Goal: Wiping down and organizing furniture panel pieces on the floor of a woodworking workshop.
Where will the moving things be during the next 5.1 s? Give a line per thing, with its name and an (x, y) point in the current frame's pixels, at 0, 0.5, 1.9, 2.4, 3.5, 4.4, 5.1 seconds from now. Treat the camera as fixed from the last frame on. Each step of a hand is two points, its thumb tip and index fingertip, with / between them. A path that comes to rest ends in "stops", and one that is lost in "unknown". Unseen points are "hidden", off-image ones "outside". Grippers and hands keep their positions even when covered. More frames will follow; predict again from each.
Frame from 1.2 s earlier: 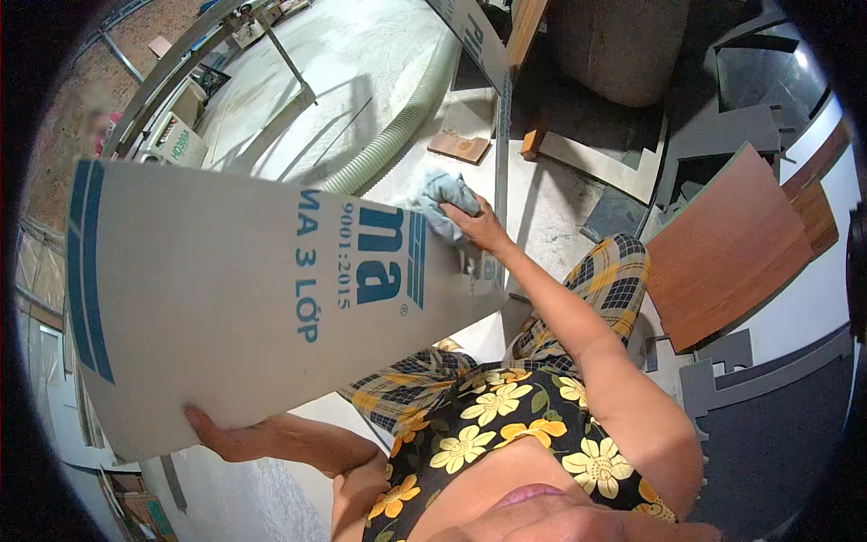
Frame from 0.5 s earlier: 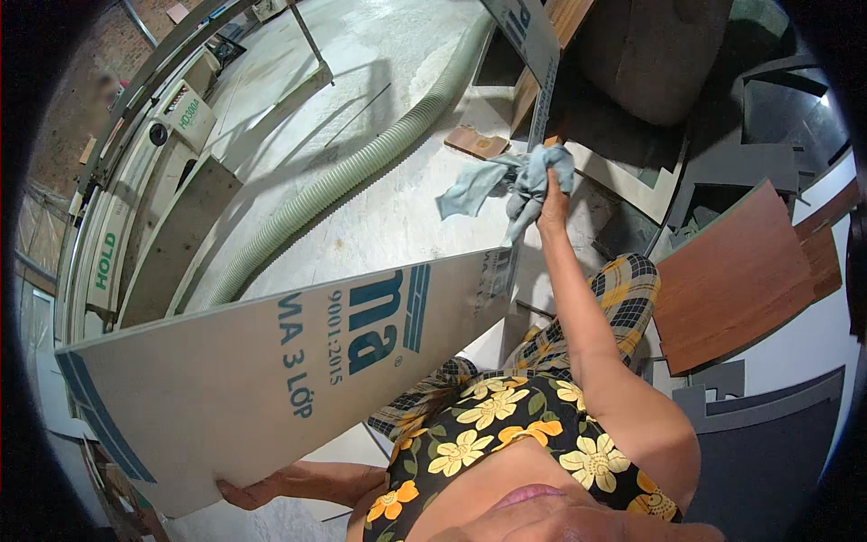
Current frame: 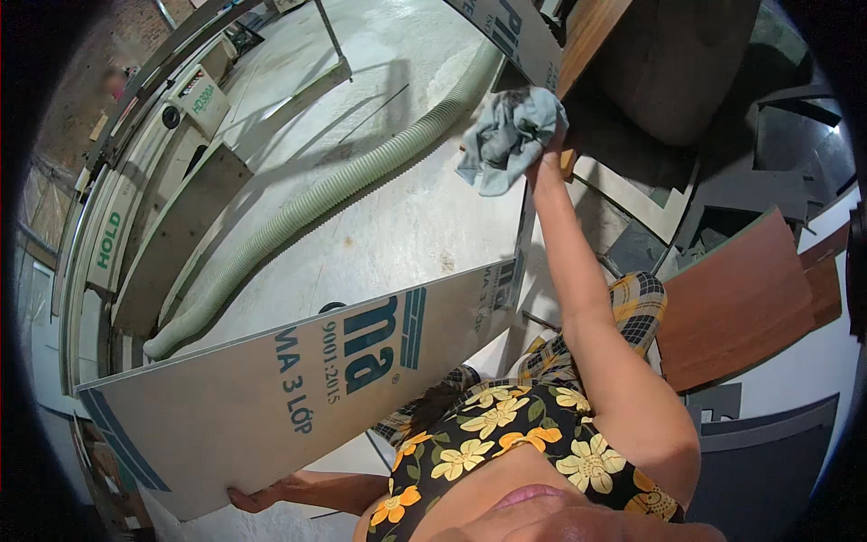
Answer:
U-shaped white foam board with blue lettering: (339, 359) (346, 373) (371, 270) (377, 300) (401, 321) (413, 309) (419, 301)
light blue-grey rag: (512, 135) (492, 67) (560, 50) (511, 91) (451, 174) (490, 11) (561, 38)
left hand: (233, 464)/(209, 446) (217, 465)/(198, 441) (245, 315)/(269, 301) (195, 280)/(183, 272) (165, 159)/(198, 153) (168, 166)/(193, 145) (176, 154)/(202, 153)
right hand: (562, 108)/(537, 96) (559, 49)/(528, 29) (625, 25)/(599, 4) (557, 40)/(530, 26) (448, 168)/(455, 147) outside (498, 25)/(528, 15)

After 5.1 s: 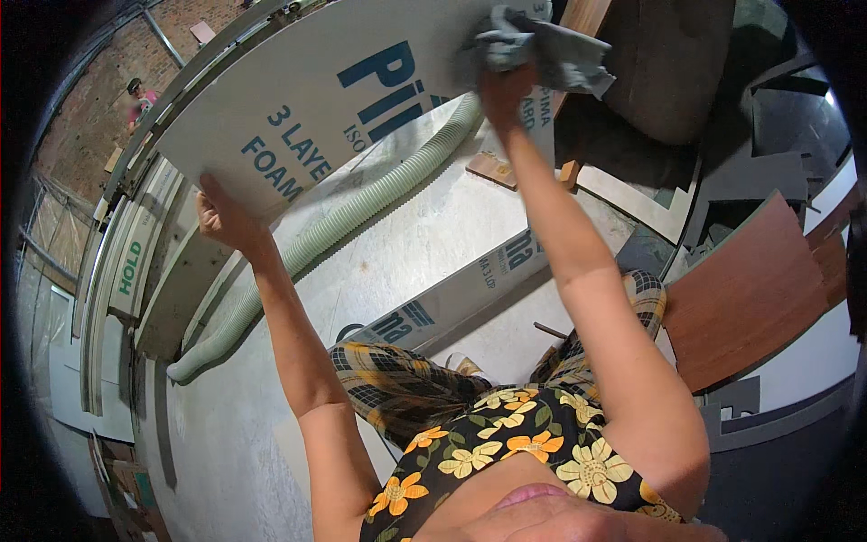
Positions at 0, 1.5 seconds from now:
U-shaped white foam board with blue lettering: (427, 308) (444, 305)
light blue-grey rag: (538, 54) (538, 274)
left hand: (205, 182)/(227, 181) (190, 194)/(211, 193)
right hand: (479, 50)/(506, 36) (555, 218)/(556, 220)

